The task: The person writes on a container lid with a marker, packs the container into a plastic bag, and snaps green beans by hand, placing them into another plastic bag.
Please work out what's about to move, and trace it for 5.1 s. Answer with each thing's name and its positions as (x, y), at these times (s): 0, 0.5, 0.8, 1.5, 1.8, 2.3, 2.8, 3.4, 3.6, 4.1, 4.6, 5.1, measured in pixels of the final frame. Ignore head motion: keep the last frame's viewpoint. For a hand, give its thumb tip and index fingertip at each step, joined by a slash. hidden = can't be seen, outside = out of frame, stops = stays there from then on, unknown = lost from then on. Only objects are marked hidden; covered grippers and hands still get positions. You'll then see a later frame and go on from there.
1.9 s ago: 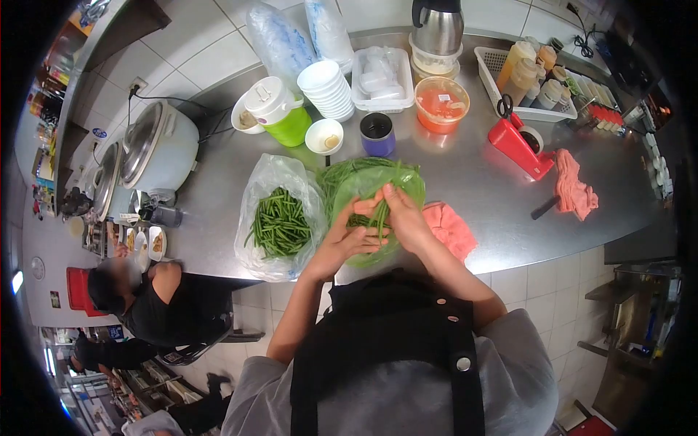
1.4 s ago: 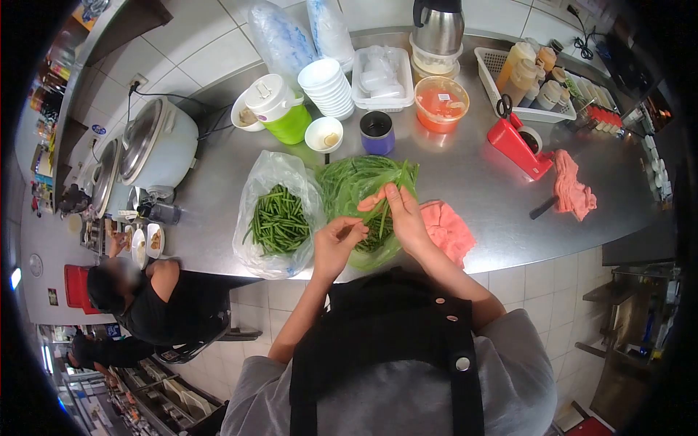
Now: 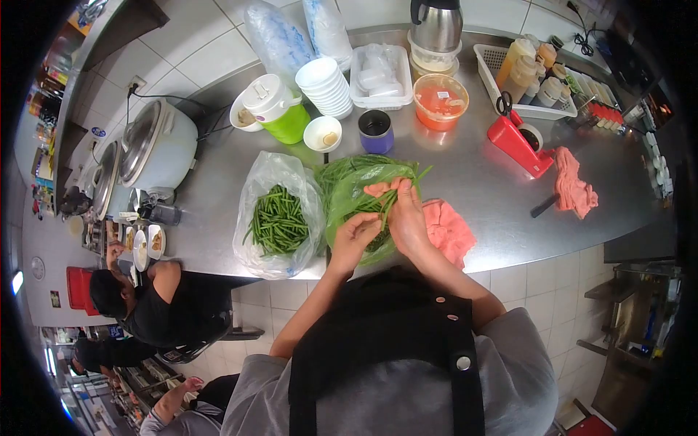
handful of green beans: (393, 198) (367, 211) (255, 216) hidden hidden hidden hidden hidden hidden hidden hidden hidden
left hand: (376, 224)/(380, 218) (368, 231)/(368, 223) (365, 223)/(363, 215) (338, 199)/(345, 188) (336, 193)/(342, 189) (339, 179)/(350, 161) (333, 201)/(336, 187) (332, 207)/(338, 187) (327, 195)/(334, 174) (343, 219)/(346, 208) (334, 206)/(338, 201) (347, 215)/(348, 210)
right hand: (408, 179)/(392, 187) (369, 198)/(361, 204) (266, 220)/(261, 203) (379, 198)/(378, 196) (363, 210)/(373, 191) (377, 209)/(380, 201) (369, 205)/(372, 198) (368, 220)/(369, 211) (375, 220)/(372, 212) (373, 219)/(369, 212) (378, 210)/(373, 202) (376, 212)/(373, 206)

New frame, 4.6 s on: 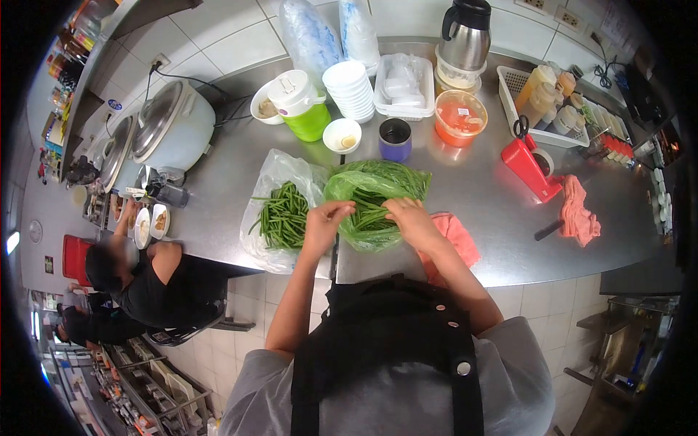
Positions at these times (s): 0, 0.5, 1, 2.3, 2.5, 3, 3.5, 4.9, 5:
handful of green beans: (373, 207) (373, 209) (375, 209) (374, 213) (375, 212) (377, 213) (378, 213) (387, 216) (392, 218)
left hand: (348, 207)/(352, 203) (359, 217)/(361, 213) (358, 217)/(358, 212) (361, 220)/(358, 217) (357, 212)/(358, 210) (365, 216)/(368, 209) (371, 217)/(372, 213) (342, 203)/(341, 196) (342, 204)/(341, 197)

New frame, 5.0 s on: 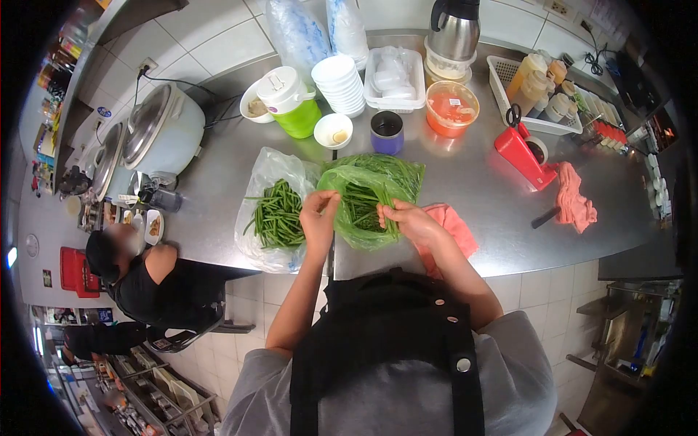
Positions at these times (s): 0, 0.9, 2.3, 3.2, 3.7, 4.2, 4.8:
handful of green beans: (387, 211) (372, 200) (389, 189) (381, 194) (379, 191) stops
left hand: (336, 200)/(335, 193) (369, 213)/(371, 201) (358, 206)/(361, 204) (363, 211)/(363, 207) (365, 201)/(362, 192) (363, 203)/(359, 194) (359, 208)/(357, 204)
right hand: (382, 208)/(376, 209) (382, 208)/(382, 200) (388, 184)/(381, 182) (388, 181)/(374, 181) (382, 180)/(375, 178) (376, 184)/(369, 181) (367, 192)/(364, 187)

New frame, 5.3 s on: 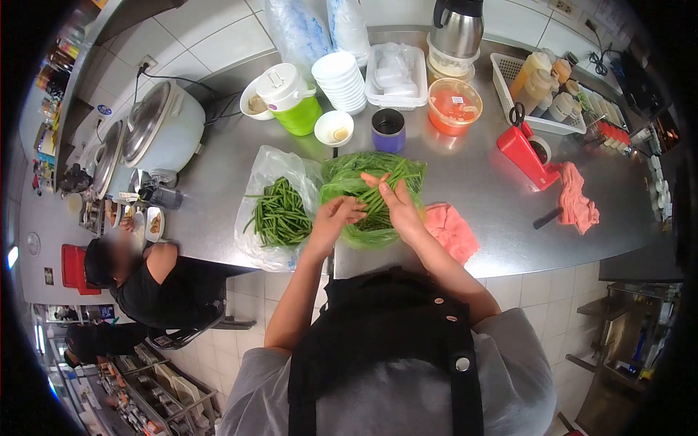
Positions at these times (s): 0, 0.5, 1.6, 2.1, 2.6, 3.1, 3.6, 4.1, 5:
handful of green beans: (382, 192) (386, 190) (385, 189) (389, 190) (391, 187) (389, 189) (305, 171) hidden hidden
left hand: (355, 202)/(360, 202) (359, 208)/(364, 209) (367, 205)/(372, 206) (371, 212)/(375, 211) (368, 210)/(371, 209) (373, 211)/(375, 209) (370, 222)/(367, 213) (356, 216)/(358, 208) (350, 207)/(355, 188)
right hand: (383, 181)/(376, 174) (390, 178)/(378, 175) (386, 182)/(376, 180) (396, 175)/(388, 177) (404, 171)/(385, 170) (395, 175)/(382, 175) (292, 188)/(290, 174) (381, 200)/(374, 197) (380, 214)/(383, 204)

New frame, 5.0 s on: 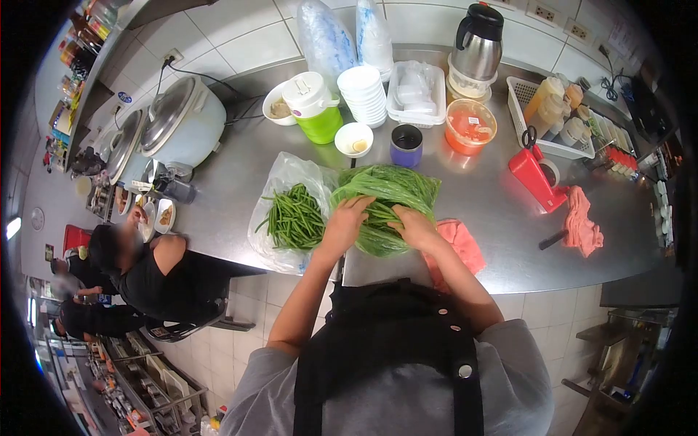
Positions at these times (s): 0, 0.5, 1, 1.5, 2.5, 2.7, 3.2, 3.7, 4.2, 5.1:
single green bean: hidden hidden (380, 208) (382, 212) (383, 211) (382, 213) (394, 205) (402, 198) hidden hidden
left hand: (365, 216)/(372, 197) (365, 207)/(366, 200) (370, 209)/(366, 207) (368, 209)/(366, 207) (374, 217)/(374, 211) (374, 217)/(373, 211) (379, 218)/(385, 217) (385, 232)/(385, 229) (365, 238)/(363, 230) (283, 215)/(281, 215)
right hand: (394, 225)/(396, 216) (396, 241)/(394, 206) (389, 213)/(384, 204) (398, 212)/(389, 208) (390, 216)/(388, 208) (387, 214)/(386, 210) (404, 188)/(396, 190) (408, 192)/(400, 187) (361, 216)/(352, 212) (386, 227)/(382, 223)

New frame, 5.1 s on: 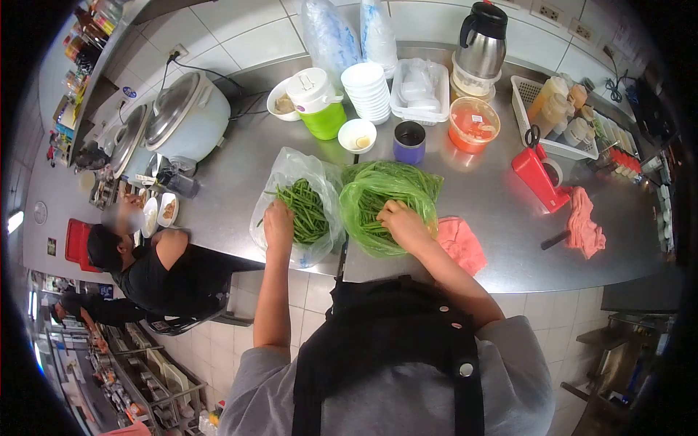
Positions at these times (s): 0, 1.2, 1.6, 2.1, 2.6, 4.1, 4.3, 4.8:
single green bean: hidden hidden hidden (375, 217) (393, 215) hidden hidden hidden
left hand: (285, 209)/(283, 209) (292, 218)/(290, 215) (291, 205)/(290, 202) (364, 221)/(364, 215) (370, 210)/(373, 211) (369, 221)/(372, 213) (373, 218)/(373, 212) (367, 211)/(370, 209)
right hand: (388, 223)/(384, 219) (385, 223)/(386, 218) (381, 218)/(380, 213) (391, 222)/(382, 212) (399, 199)/(394, 199) (398, 215)/(395, 215) (396, 218)/(392, 213) (389, 212)/(388, 209)

